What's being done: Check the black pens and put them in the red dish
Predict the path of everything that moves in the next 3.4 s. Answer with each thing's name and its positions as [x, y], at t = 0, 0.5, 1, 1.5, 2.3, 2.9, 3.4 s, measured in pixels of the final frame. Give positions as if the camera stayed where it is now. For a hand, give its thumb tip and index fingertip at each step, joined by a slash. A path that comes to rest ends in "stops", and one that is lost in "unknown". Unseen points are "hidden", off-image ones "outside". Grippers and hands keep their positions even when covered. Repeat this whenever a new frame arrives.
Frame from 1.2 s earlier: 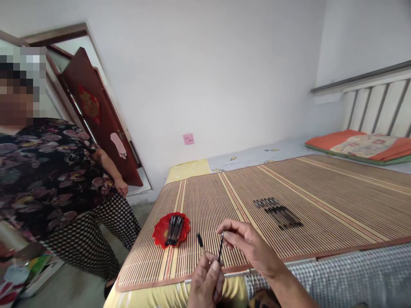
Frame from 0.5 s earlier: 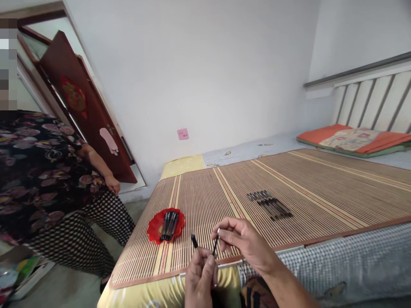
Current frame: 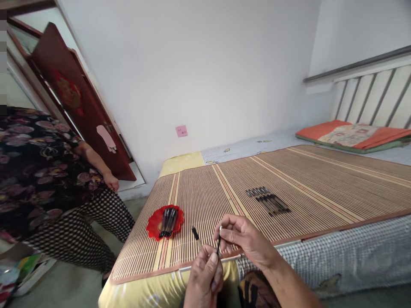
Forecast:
clear pen barrel with black grip: [198, 242] [200, 240] [200, 244] [209, 250] [213, 244] [219, 241] [218, 239]
black pen refill with silver tip: [218, 244] [219, 241] [233, 225] [227, 223] [216, 229] hidden hidden
left hand: [216, 251]/[216, 256] [217, 248]/[218, 256] [213, 248]/[216, 252] [213, 250]/[218, 253] [209, 247]/[218, 251] [215, 248]/[227, 256] [215, 247]/[226, 253]
right hand: [217, 231]/[217, 233] [219, 223]/[214, 229] [242, 204]/[237, 205] [244, 205]/[238, 204] [217, 216]/[211, 220] [215, 218]/[212, 223] [215, 217]/[216, 222]

